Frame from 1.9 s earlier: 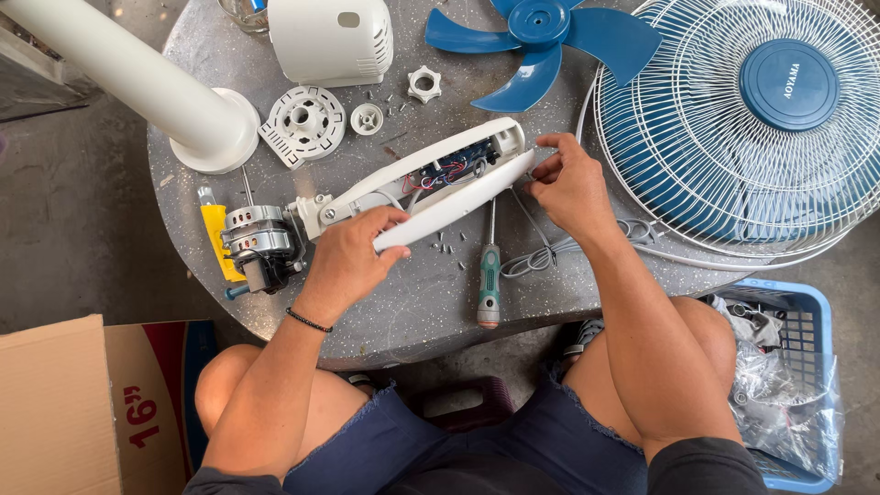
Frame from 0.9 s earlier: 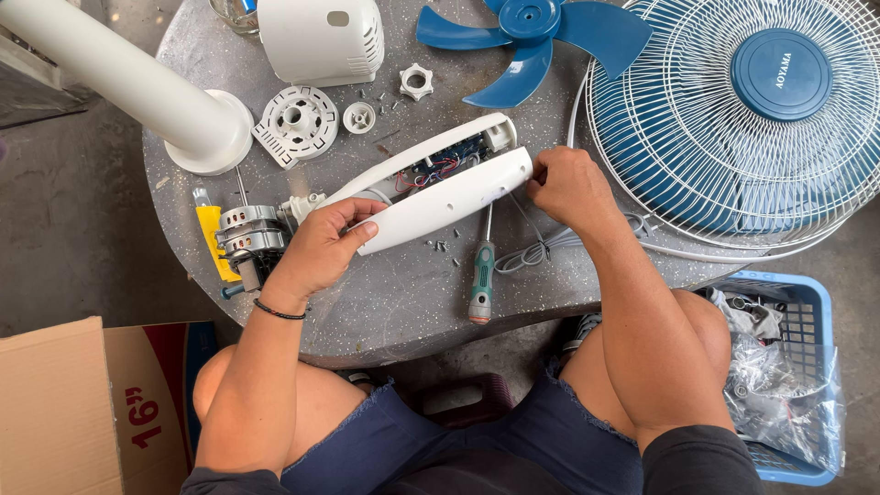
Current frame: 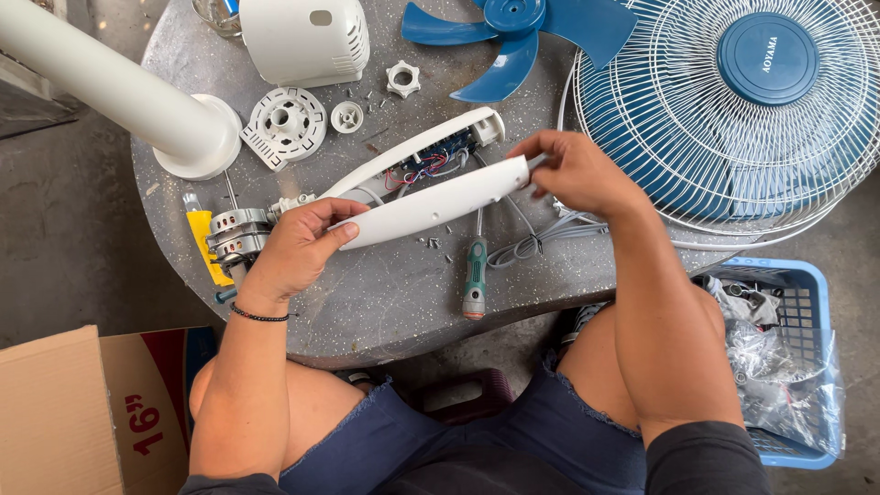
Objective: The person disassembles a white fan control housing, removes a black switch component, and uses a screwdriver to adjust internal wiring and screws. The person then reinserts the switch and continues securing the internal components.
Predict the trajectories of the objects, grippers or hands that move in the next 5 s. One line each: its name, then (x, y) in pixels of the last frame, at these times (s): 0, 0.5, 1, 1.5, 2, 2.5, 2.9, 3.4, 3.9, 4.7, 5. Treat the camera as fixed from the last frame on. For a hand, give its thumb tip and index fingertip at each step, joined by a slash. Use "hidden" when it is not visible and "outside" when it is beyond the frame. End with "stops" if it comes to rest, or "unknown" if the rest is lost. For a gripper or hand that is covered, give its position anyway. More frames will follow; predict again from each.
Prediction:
white housing cover panel: (433, 203) (451, 212) (449, 216) (533, 76) (682, 71) (734, 58) (720, 63) stops
white control housing with attached motor: (390, 164) (390, 164) (390, 164) (390, 164) (394, 167) (393, 164) (388, 165) (375, 164) (371, 172) (351, 179) (355, 179)
bundled gray power cord: (538, 242) (538, 242) (538, 242) (538, 242) (538, 242) (538, 242) (538, 242) (538, 242) (524, 251) (529, 149) (536, 149)
small gray peg: (538, 161) (513, 176) (488, 191) (463, 207) stops
left hand: (357, 230)/(368, 214) (383, 265)/(390, 253) (379, 277)/(385, 262) (332, 218)/(328, 179) (343, 239)/(335, 184) (339, 231)/(339, 178) (339, 229)/(336, 173) (319, 229)/(314, 171) (317, 228)/(313, 173) (297, 233)/(299, 182) (299, 233)/(302, 184)
right hand: (532, 178)/(511, 161) (529, 217)/(524, 187) (519, 226)/(502, 176) (650, 59)/(612, 101) (828, 65)/(760, 113) (808, 93)/(770, 144) (641, 116)/(636, 112) (509, 199)/(525, 183) (553, 247)/(540, 220) (542, 150)/(520, 139) (554, 197)/(517, 135)

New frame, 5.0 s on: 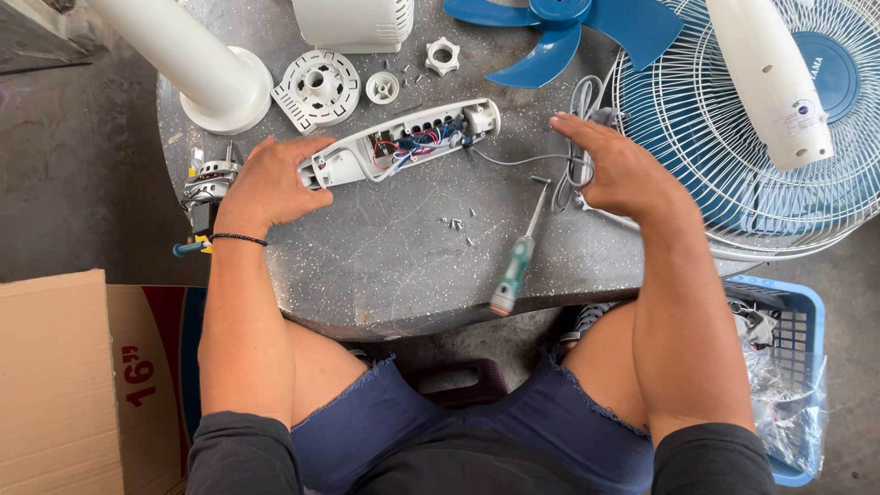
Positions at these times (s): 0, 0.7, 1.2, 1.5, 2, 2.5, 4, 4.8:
green-handled screwdriver: (521, 253) (541, 260) (548, 239) (543, 232) (515, 273) (514, 283) (494, 282) (496, 281)
small gray peg: (540, 180) (540, 180) (540, 180) (540, 180) (540, 180) hidden (489, 124) (497, 117)
left hand: (326, 194)/(334, 145) (326, 200)/(336, 139) (332, 198)/(331, 136) (347, 213)/(330, 122) (467, 261)/(469, 247) (456, 267)/(454, 262) (446, 266)/(444, 263) (447, 264)/(447, 259)
right hand: (584, 189)/(557, 123) (522, 276)/(566, 256) (551, 253)/(567, 249) (558, 243)/(561, 238) (529, 286)/(528, 269) (523, 197)/(520, 188) (492, 134)/(497, 126) (502, 126)/(507, 120)

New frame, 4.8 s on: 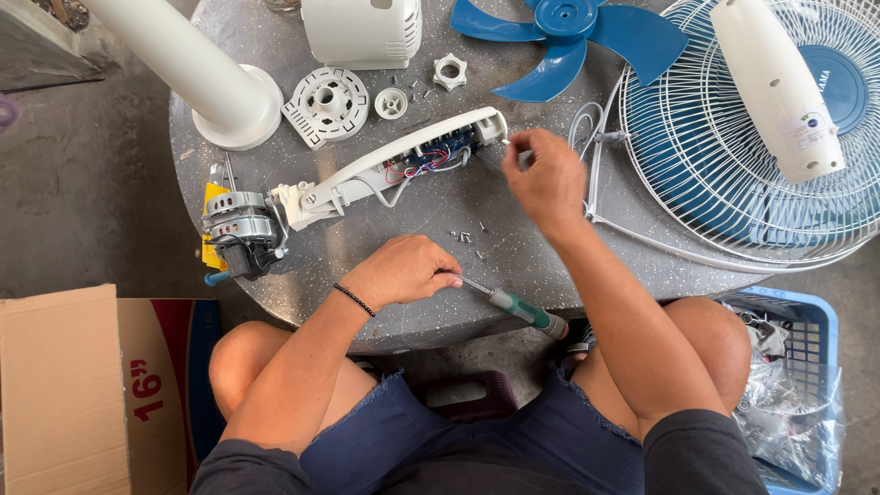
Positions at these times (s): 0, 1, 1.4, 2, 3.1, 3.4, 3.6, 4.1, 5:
green-handled screwdriver: (507, 302) (490, 307) (447, 334) (445, 322) (443, 321) (443, 319) (440, 320) (414, 297) (413, 270)
small gray peg: (506, 142) (474, 74) stops
bunch of small screws: (467, 238) (467, 238) (467, 238) hidden (475, 233) (473, 235) (476, 234) (482, 234) (491, 225)
left hand: (457, 283)/(457, 278) (460, 288)/(458, 282) (413, 298)/(415, 302) (411, 294)/(413, 297) (411, 290)/(410, 292) (410, 285)/(408, 284) (408, 282)/(408, 281) (379, 275)/(376, 271) (475, 261)/(472, 266)
right hand: (511, 148)/(515, 143) (487, 48)/(487, 46) (490, 260)/(483, 212) (464, 251)/(451, 241) (483, 232)/(475, 223) (489, 247)/(473, 236) (488, 249)/(477, 241) (480, 238)/(478, 230) (499, 237)/(500, 232)

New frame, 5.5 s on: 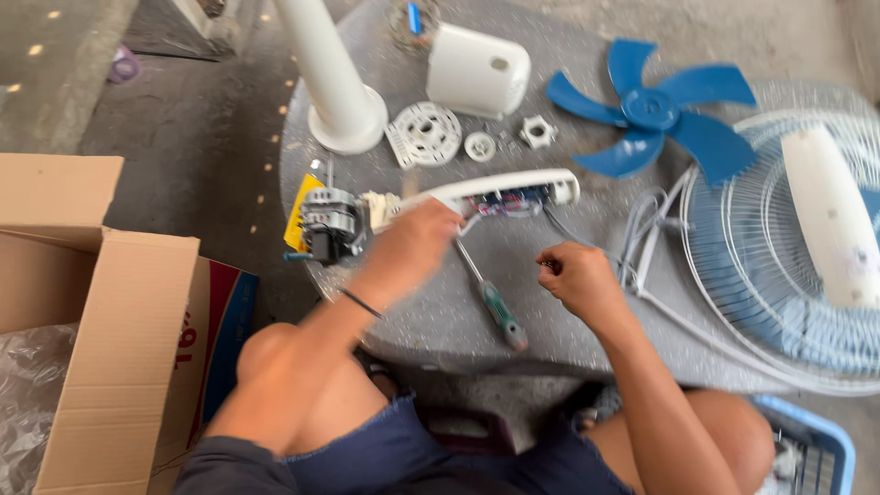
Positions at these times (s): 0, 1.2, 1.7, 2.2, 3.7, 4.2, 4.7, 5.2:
green-handled screwdriver: (491, 296) (491, 296) (489, 296) (543, 304) (528, 272) (527, 272) (544, 261) (517, 262)
bunch of small screws: (549, 263) (370, 162) stops
left hand: (448, 234)/(455, 231) (359, 148)/(357, 135) (447, 219)/(442, 193) (450, 232)/(444, 203) (430, 191)/(437, 177) (431, 189)/(438, 176) (429, 196)/(435, 179) (432, 206)/(438, 180)
right hand: (539, 263)/(537, 254) (389, 130)/(386, 121) (481, 329)/(505, 300) (531, 318)/(544, 308) (527, 294)/(526, 291) (526, 295)/(525, 291) (542, 286)/(538, 282) (511, 282)/(512, 282)

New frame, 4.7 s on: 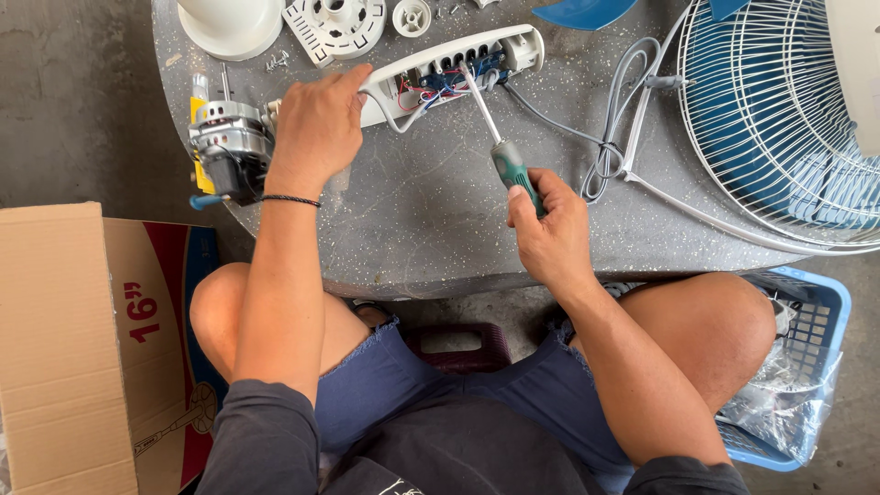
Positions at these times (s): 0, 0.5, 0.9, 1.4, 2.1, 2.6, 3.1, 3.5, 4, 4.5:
green-handled screwdriver: (507, 159) (476, 165) (472, 164) (466, 164) (462, 162) (464, 157) (465, 155) (470, 156) (467, 161) (479, 158)
left hand: (361, 94)/(365, 68) (368, 107)/(368, 69) (366, 104)/(368, 69) (366, 105)/(368, 72) (364, 106)/(369, 73) (363, 106)/(368, 73) (366, 105)/(369, 71) (366, 111)/(368, 67) (364, 117)/(367, 64) (363, 118)/(366, 65)
right hand: (515, 189)/(512, 183) (478, 190)/(481, 188) (475, 187)/(479, 183) (470, 186)/(469, 188) (464, 183)/(465, 201) (471, 188)/(485, 162) (463, 201)/(499, 155) (469, 184)/(503, 150) (465, 197)/(492, 162) (483, 194)/(499, 169)

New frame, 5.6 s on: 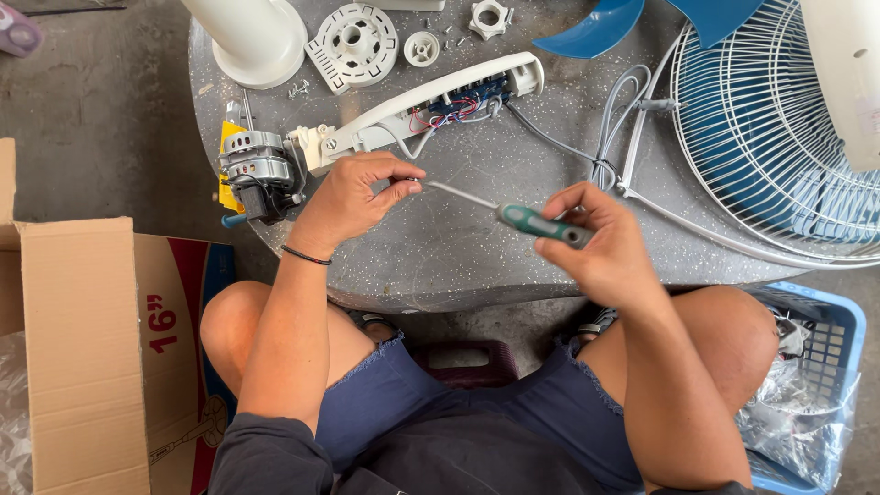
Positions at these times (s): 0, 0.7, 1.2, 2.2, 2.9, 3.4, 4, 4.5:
green-handled screwdriver: (517, 217) (590, 160) (566, 152) (545, 148) (543, 146) (547, 141) (551, 139) (533, 157)
single small screw: (422, 180) (452, 195) stops
left hand: (418, 191)/(421, 177) (451, 199)/(453, 186) (399, 123)/(388, 97) (397, 110)/(389, 97) stops
right hand: (538, 245)/(549, 219) (597, 187)/(617, 163) (567, 169)/(578, 160) (554, 160)/(550, 164) (536, 169)/(557, 136) (558, 157)/(578, 143) (571, 151)/(587, 141) (529, 186)/(546, 154)

